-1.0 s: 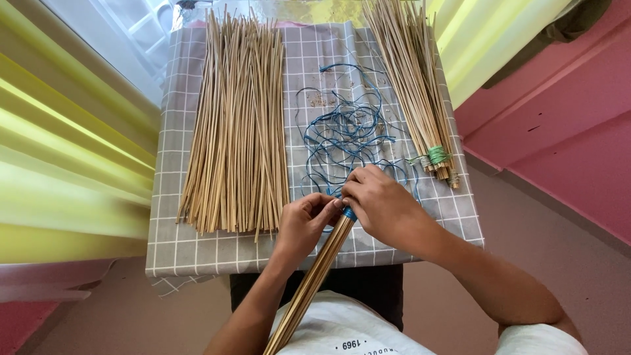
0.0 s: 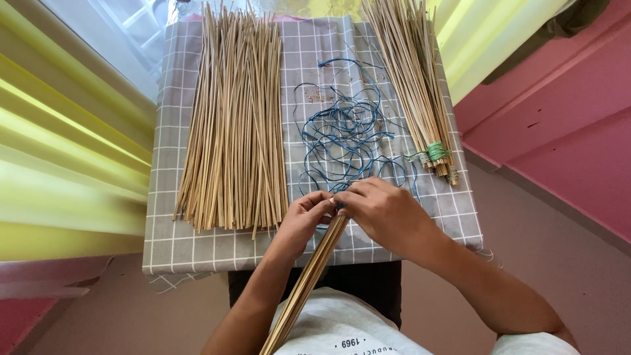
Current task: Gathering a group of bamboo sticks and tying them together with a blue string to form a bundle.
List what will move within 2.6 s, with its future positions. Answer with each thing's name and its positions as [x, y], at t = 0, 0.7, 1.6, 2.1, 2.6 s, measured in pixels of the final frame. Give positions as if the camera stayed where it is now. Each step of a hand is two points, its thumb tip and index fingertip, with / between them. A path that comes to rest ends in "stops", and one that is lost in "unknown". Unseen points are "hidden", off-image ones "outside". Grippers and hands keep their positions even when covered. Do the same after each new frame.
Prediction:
blue binding string: [339, 205] [352, 212] [333, 195] [344, 206] [354, 201]
left hand: [337, 200]/[345, 202] [344, 205]/[349, 207] [337, 204]/[341, 206] [332, 194]/[334, 208] [350, 195]/[346, 213]
right hand: [343, 210]/[338, 197] [363, 197]/[354, 198] [343, 210]/[346, 203] [353, 212]/[358, 214] [355, 213]/[352, 212]

